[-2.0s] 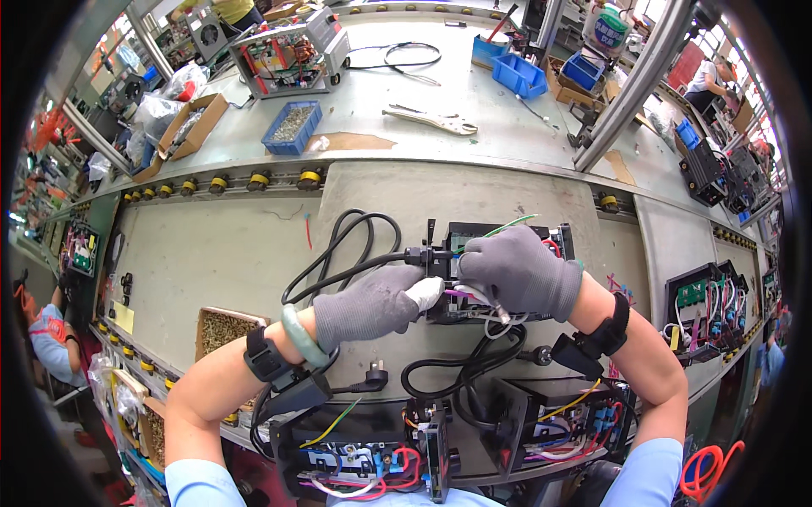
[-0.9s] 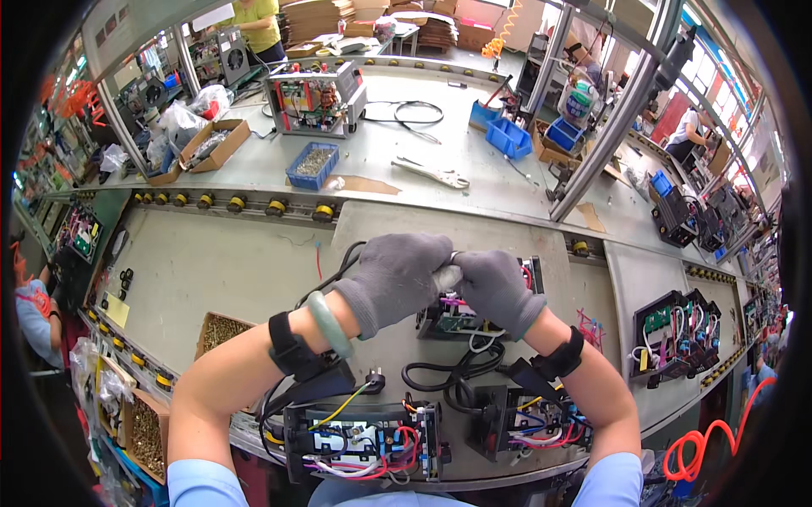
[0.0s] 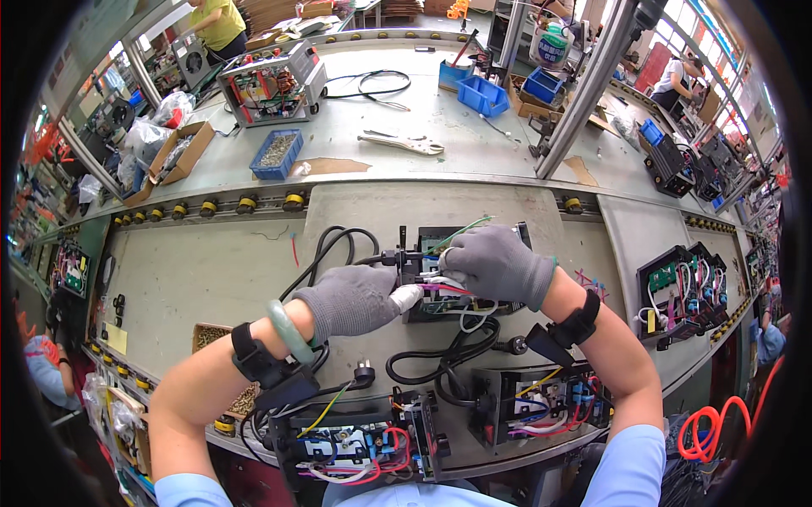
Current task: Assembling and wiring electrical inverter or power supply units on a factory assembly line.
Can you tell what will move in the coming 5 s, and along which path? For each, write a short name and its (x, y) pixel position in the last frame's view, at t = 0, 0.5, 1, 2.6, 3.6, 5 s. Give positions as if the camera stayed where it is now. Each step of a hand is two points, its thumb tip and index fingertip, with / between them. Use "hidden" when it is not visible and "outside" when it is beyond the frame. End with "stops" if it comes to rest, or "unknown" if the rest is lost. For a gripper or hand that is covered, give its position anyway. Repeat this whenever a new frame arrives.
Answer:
left hand: (419, 291)/(388, 297) (425, 307)/(398, 296) (423, 302)/(390, 289) (232, 400)/(237, 379) (334, 443)/(329, 416) (327, 433)/(324, 428)
right hand: (459, 271)/(456, 269) (460, 275)/(453, 271) (449, 279)/(447, 273) (585, 411)/(575, 393) (455, 458)/(459, 441) (554, 471)/(560, 466)

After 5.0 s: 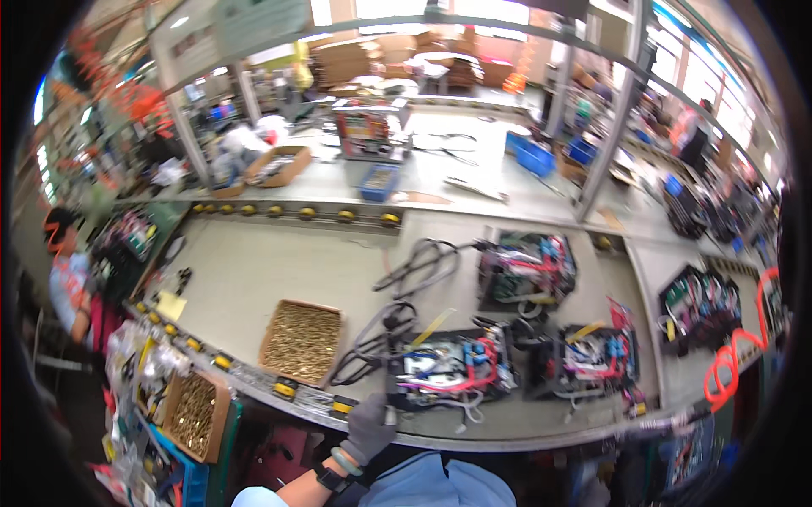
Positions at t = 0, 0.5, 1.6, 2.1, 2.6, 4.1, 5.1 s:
bunch of white cable ties: hidden hidden (617, 480) (615, 475) (597, 480) (608, 477) (464, 439)
left hand: (389, 410)/(388, 404) (390, 416)/(387, 402) (373, 411)/(370, 411) (389, 438)/(394, 436) (429, 474)/(437, 465) (458, 482)/(465, 474) (439, 450)/(439, 451)
right hand: (585, 489)/(591, 484) (586, 490)/(594, 486) (612, 493)/(609, 496) (607, 483)/(598, 487) (590, 488)/(593, 490) (599, 496)/(605, 492) (440, 457)/(438, 457)

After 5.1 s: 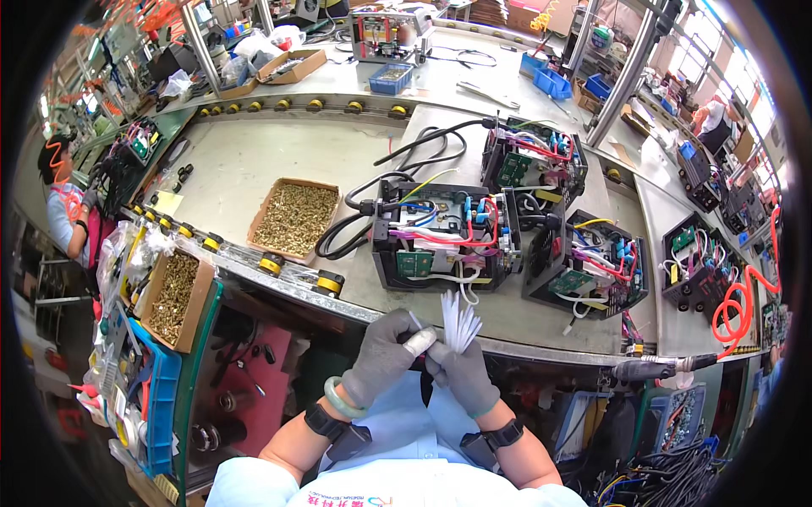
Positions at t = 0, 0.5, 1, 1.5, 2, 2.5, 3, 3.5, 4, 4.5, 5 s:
bunch of white cable ties: (458, 330) (484, 317) (481, 305) (473, 300) (470, 304) (492, 328) (466, 301) (449, 301) (471, 313) (467, 299) (447, 292)
left hand: (430, 338)/(429, 339) (408, 317)/(412, 290) (412, 313)/(417, 289) (412, 308)/(407, 304) (420, 313)/(411, 308) (424, 303)/(424, 312) (425, 290)/(422, 310) (424, 297)/(429, 313) (425, 302)/(429, 291) stops
right hand: (430, 348)/(428, 349) (475, 335)/(470, 335) (462, 320)/(451, 323) (458, 320)/(456, 337) (456, 323)/(452, 341) (470, 342)/(462, 338) (445, 322)/(438, 317) (437, 324)/(430, 321) (438, 327)/(438, 315) (439, 310)/(433, 308) (435, 302)/(441, 296)

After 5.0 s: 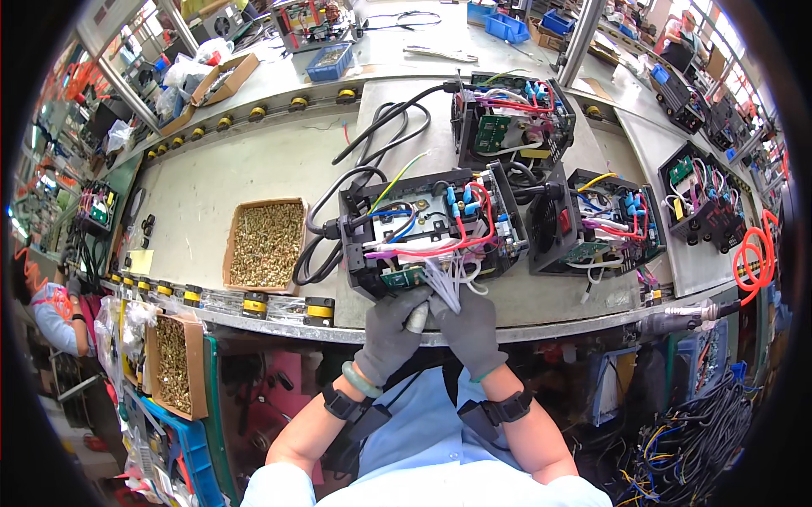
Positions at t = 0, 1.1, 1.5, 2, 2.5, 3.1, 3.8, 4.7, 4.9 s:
bunch of white cable ties: (445, 286) (435, 300) (476, 346) (544, 306) (522, 313) (526, 301) (519, 259) (525, 252) (525, 276)
left hand: (426, 306)/(427, 292) (423, 320)/(428, 310) (413, 317)/(431, 289) (494, 320)/(499, 297) (475, 313)/(472, 312) (465, 258)/(484, 235) (472, 264)/(466, 247) (481, 251)/(485, 233) (481, 270)/(482, 261)
right hand: (435, 301)/(440, 292) (446, 317)/(448, 304) (466, 349)/(468, 343) (511, 322)/(497, 327) (491, 332)/(480, 335) (495, 317)/(489, 319) (475, 265)/(466, 284) (478, 256)/(474, 268) (492, 286)/(477, 280)

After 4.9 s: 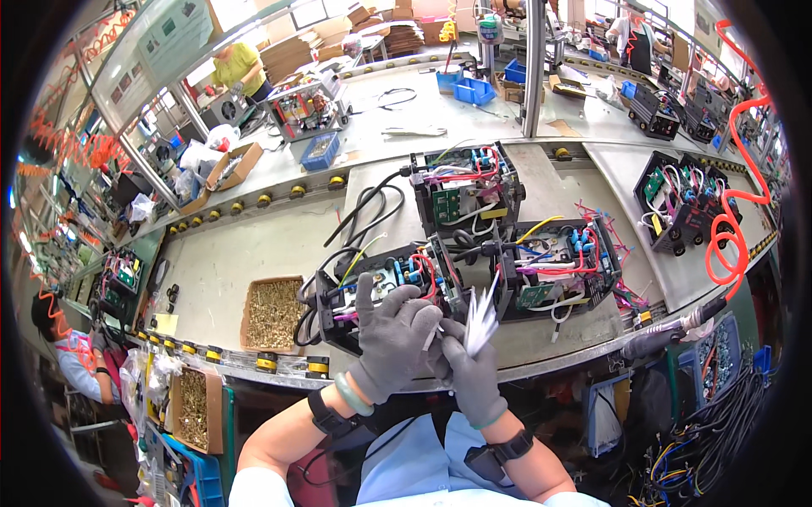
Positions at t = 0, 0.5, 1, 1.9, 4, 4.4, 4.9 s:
bunch of white cable ties: (480, 324) (483, 311) (473, 306) (482, 315) (429, 330) (475, 304) (467, 385)
left hand: (434, 323)/(433, 316) (433, 322)/(435, 321) (434, 319)/(436, 320) (435, 319)/(437, 315) (360, 321)/(372, 335) (387, 310)/(386, 293) (410, 309)/(402, 296)
right hand: (449, 336)/(436, 332) (448, 333)/(438, 341) (445, 328)/(441, 340) (448, 333)/(446, 344) (418, 367)/(401, 368) (439, 333)/(428, 332) (406, 407)/(385, 395)

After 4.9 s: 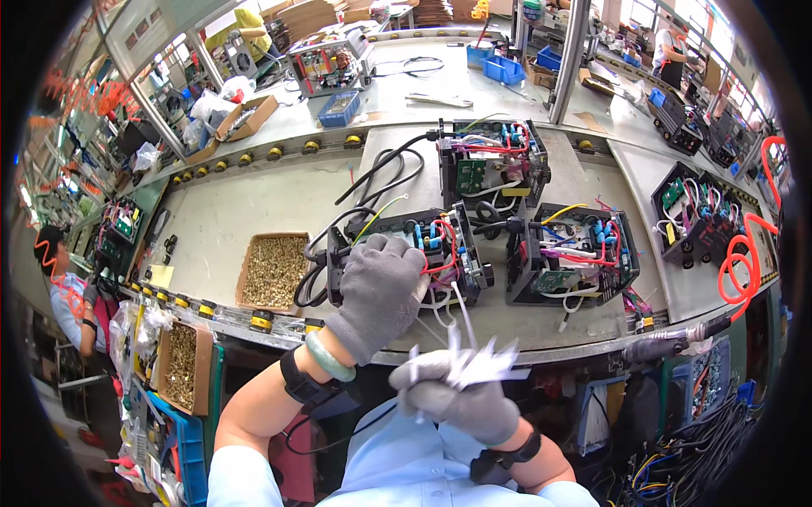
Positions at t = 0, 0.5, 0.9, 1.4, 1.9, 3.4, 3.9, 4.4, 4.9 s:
bunch of white cable ties: (480, 366) (455, 306) (445, 268) (427, 306) (475, 290) (484, 280) (469, 327) (455, 328) (479, 304)
left hand: (421, 280)/(416, 264) (410, 274)/(408, 259) (414, 277)/(404, 228) (418, 265)/(415, 260) (420, 275)/(414, 267) (422, 285)/(423, 279) (418, 285)/(421, 279) (411, 338)/(421, 333) (330, 266)/(333, 269)
right hand: (413, 384)/(392, 369) (434, 326)/(428, 307) (418, 286)/(411, 279) (438, 311)/(438, 286) (433, 311)/(427, 304) (449, 290)/(438, 301) (431, 350)/(432, 356) (422, 356)/(409, 361) (420, 325)/(405, 302)

